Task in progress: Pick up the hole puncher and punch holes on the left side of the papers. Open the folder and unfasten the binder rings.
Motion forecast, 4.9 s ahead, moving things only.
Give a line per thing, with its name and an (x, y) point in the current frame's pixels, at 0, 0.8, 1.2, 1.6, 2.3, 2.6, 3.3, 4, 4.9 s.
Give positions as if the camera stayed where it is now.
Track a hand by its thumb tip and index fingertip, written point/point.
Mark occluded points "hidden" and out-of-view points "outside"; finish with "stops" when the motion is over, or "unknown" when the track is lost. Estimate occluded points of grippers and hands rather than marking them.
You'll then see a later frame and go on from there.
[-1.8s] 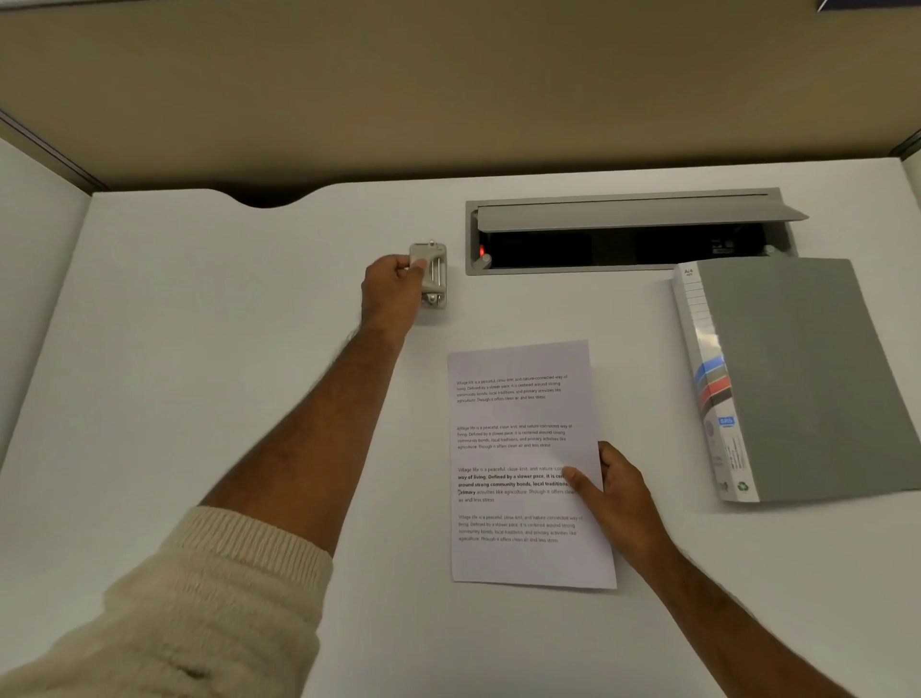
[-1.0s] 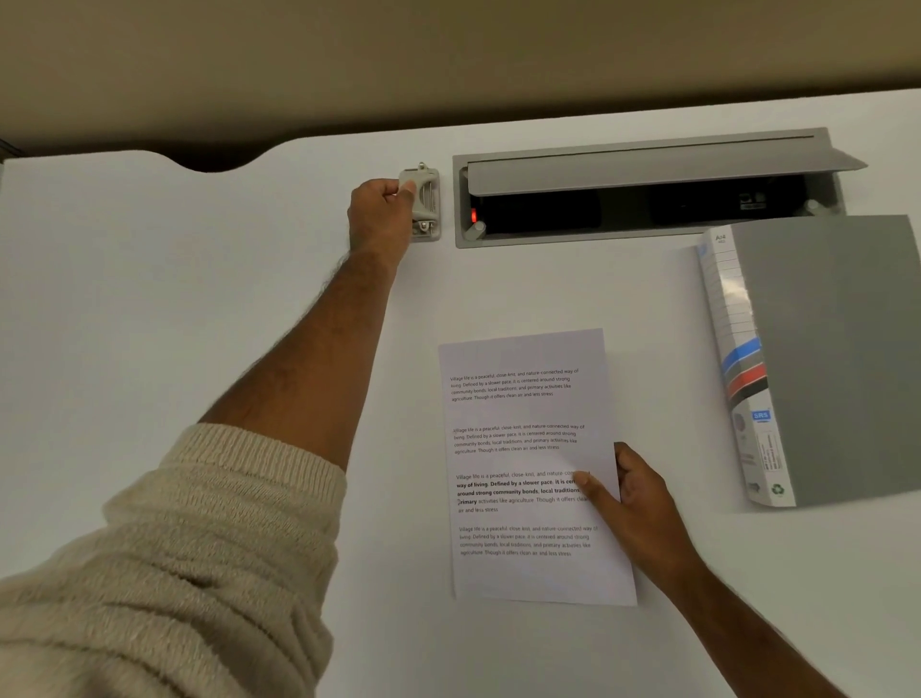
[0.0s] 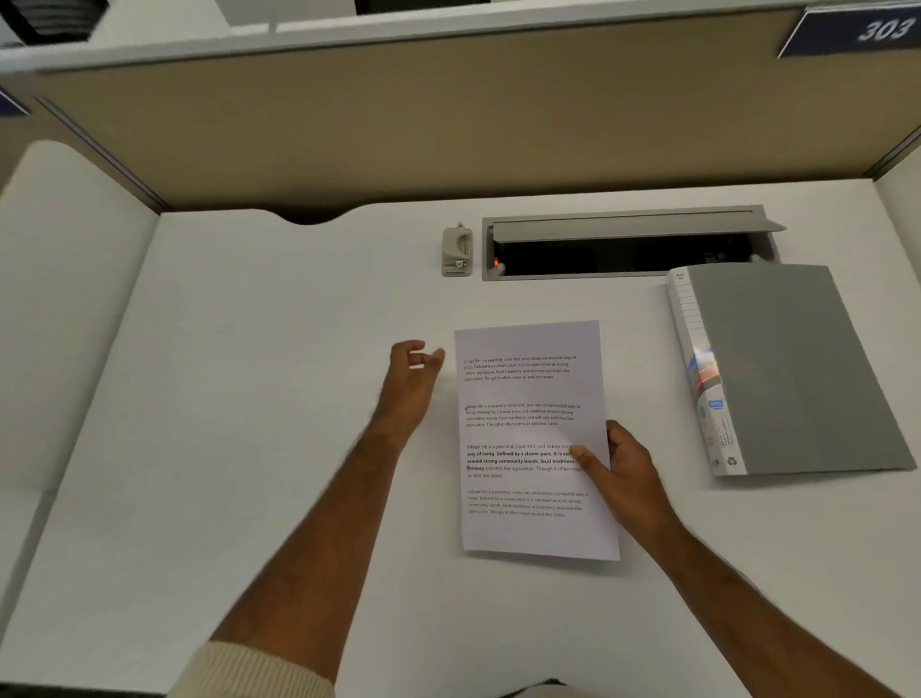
stack of printed white papers: (534, 438) (543, 494) (553, 481) (575, 508) (575, 512) (529, 501) (371, 498) (273, 478) (270, 474)
left hand: (438, 352)/(424, 347) (492, 496)/(498, 485) (490, 488)/(490, 488) (508, 518)/(515, 500) (504, 537)/(514, 514) (469, 536)/(474, 513) (311, 517)/(303, 490) (224, 487)/(216, 462) (325, 465)/(303, 431)
right hand: (576, 446)/(581, 433) (593, 523)/(598, 488) (615, 516)/(620, 483) (632, 535)/(634, 509) (622, 553)/(621, 525) (582, 544)/(580, 512) (415, 531)/(421, 509) (304, 541)/(314, 506) (415, 506)/(438, 452)

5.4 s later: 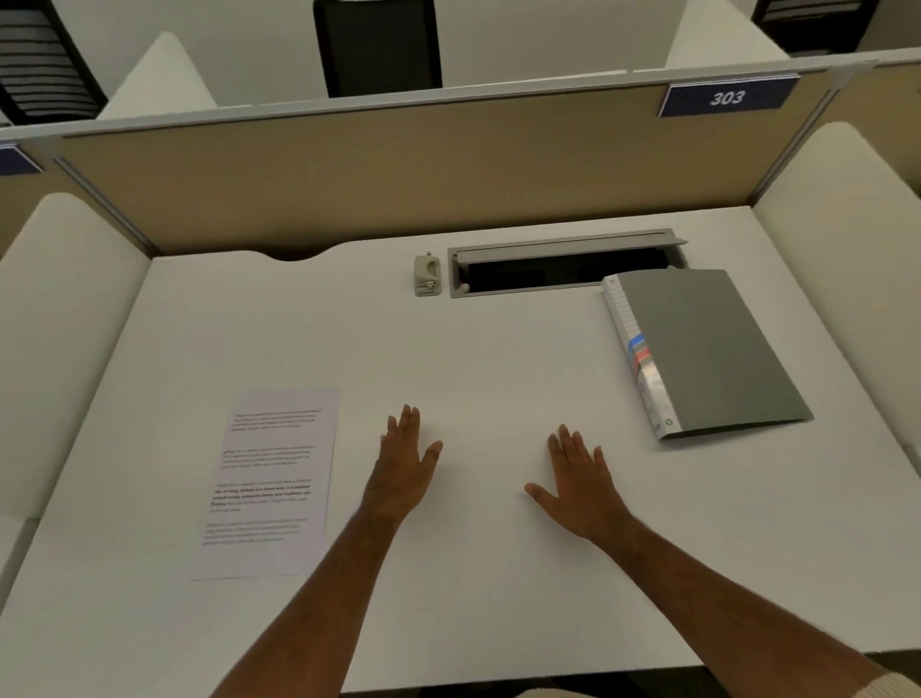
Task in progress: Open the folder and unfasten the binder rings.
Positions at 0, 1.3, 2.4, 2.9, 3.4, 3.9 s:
grey ring binder folder: (699, 350) (699, 349) (686, 364) (629, 396) (570, 423) (525, 434)
left hand: (434, 440)/(409, 408) (539, 487)/(520, 449) (577, 457)/(567, 417) (537, 412)/(517, 395) (441, 381)/(458, 386) (368, 436)/(381, 430)
right hand: (531, 480)/(556, 433) (707, 411)/(702, 418) (650, 421)/(662, 416) (584, 466)/(583, 456) (536, 509)/(527, 500) (507, 523)/(518, 504)

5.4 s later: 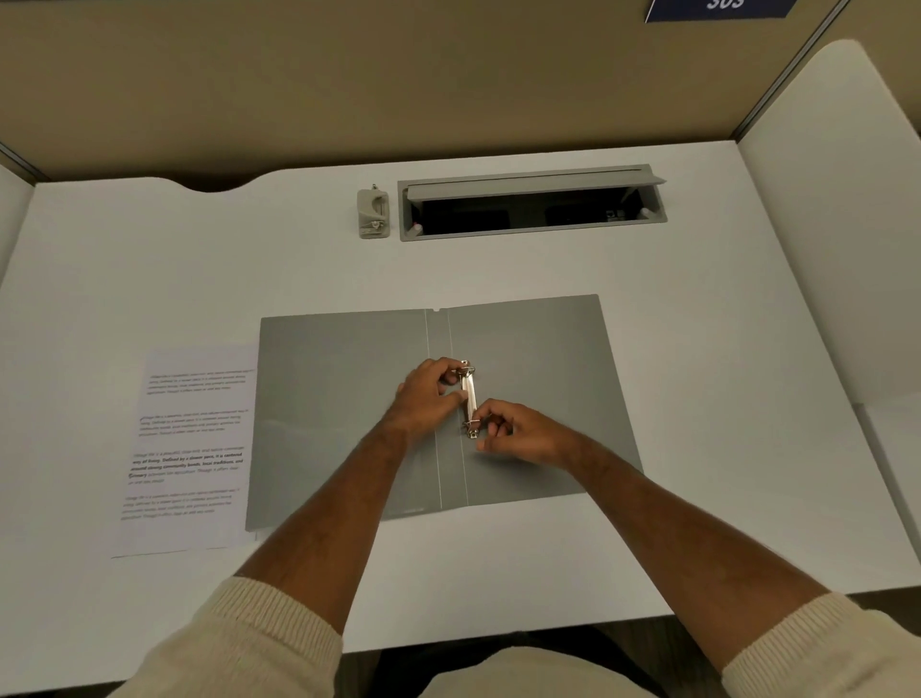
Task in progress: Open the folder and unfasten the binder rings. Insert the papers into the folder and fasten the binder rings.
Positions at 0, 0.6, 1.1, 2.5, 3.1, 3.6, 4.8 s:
stack of printed white papers: (194, 445) (194, 445) (194, 445) (194, 445) (194, 445) (202, 446) (260, 394)
left hand: (465, 397)/(468, 372) (454, 391)/(460, 380) (455, 392)/(462, 371) (221, 460)/(203, 449) (186, 488)/(106, 496) (184, 487)/(140, 484) (229, 438)/(218, 396)
right hand: (479, 446)/(474, 428) (490, 450)/(484, 435) (489, 449)/(481, 434) (313, 492)/(324, 440) (264, 511)/(278, 455) (273, 504)/(282, 456) (322, 373)/(308, 379)

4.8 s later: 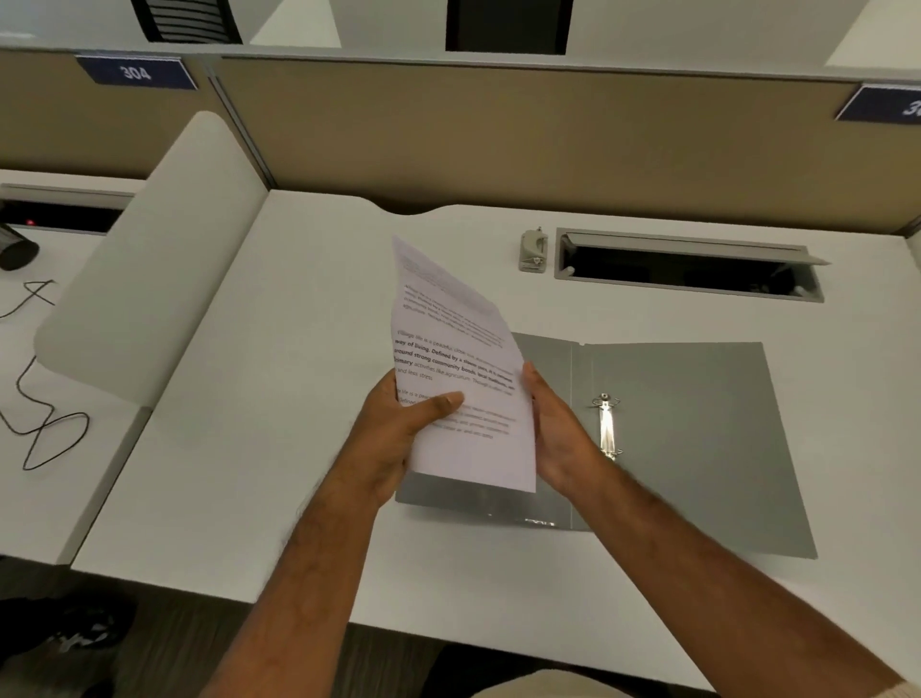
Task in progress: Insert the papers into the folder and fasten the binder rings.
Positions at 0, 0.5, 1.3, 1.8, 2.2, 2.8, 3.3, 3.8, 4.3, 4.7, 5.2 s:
stack of printed white papers: (460, 377) (583, 411) (691, 443) (688, 434) (689, 431) (688, 432) (692, 430) (685, 425) stops
left hand: (461, 401)/(448, 367) (565, 448)/(547, 423) (646, 507)/(617, 459) (653, 501)/(631, 454) (639, 495)/(622, 449) (626, 457)/(618, 411) (631, 457)/(615, 398) (629, 458)/(613, 394) (631, 457)/(609, 397) (629, 456)/(613, 395) (627, 456)/(616, 394)
right hand: (520, 369)/(494, 374) (626, 392)/(644, 374) (723, 421)/(748, 402) (721, 414)/(744, 394) (722, 409)/(742, 388) (727, 411)/(746, 388) (729, 408)/(749, 385) (723, 402)/(738, 375) (718, 401)/(734, 374) (720, 400)/(736, 374) (723, 404)/(741, 381)

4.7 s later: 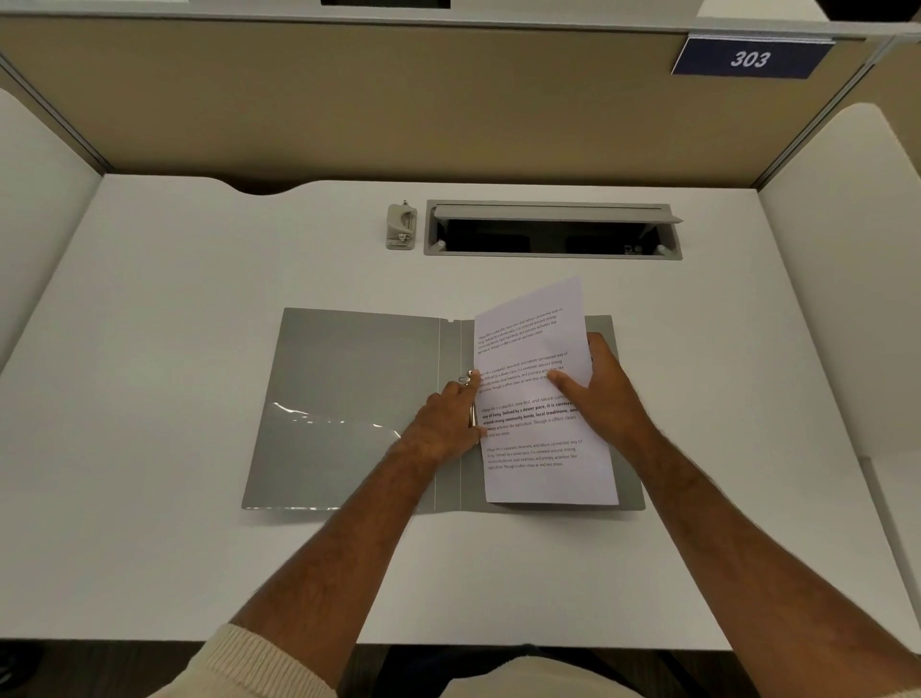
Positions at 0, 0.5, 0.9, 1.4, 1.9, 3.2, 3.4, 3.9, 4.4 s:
left hand: (486, 433)/(473, 373) (485, 433)/(476, 371) (486, 436)/(482, 373) (481, 434)/(471, 370) (467, 435)/(459, 369) (470, 429)/(464, 371) (466, 431)/(459, 374) (482, 473)/(473, 422) (493, 472)/(477, 411)
right hand: (552, 371)/(570, 343) (557, 375)/(576, 349) (564, 379)/(583, 354) (570, 400)/(600, 374) (492, 433)/(499, 382) (482, 429)/(490, 373) (491, 438)/(505, 386) (563, 470)/(592, 436) (578, 461)/(599, 454)

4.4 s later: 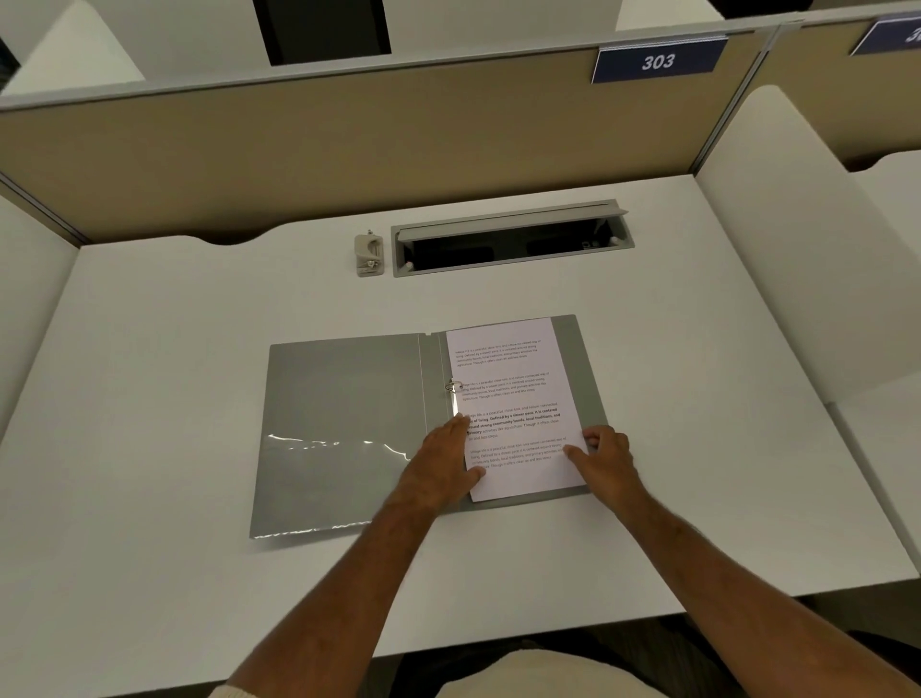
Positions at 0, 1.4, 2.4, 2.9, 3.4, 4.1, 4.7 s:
stack of printed white papers: (517, 407) (507, 408) (502, 401) (479, 401) (483, 403) (484, 403) (474, 404)
left hand: (484, 468)/(462, 414) (482, 468)/(464, 419) (473, 425)/(468, 410) (462, 392)/(464, 392) (472, 405)/(466, 400) (475, 406)/(450, 402) (433, 393)/(424, 380)
right hand: (564, 447)/(584, 437) (551, 411)/(567, 416) (519, 404)/(533, 404) (465, 433)/(486, 406) (465, 433)/(495, 385) (467, 431)/(499, 384) (481, 425)/(511, 385)

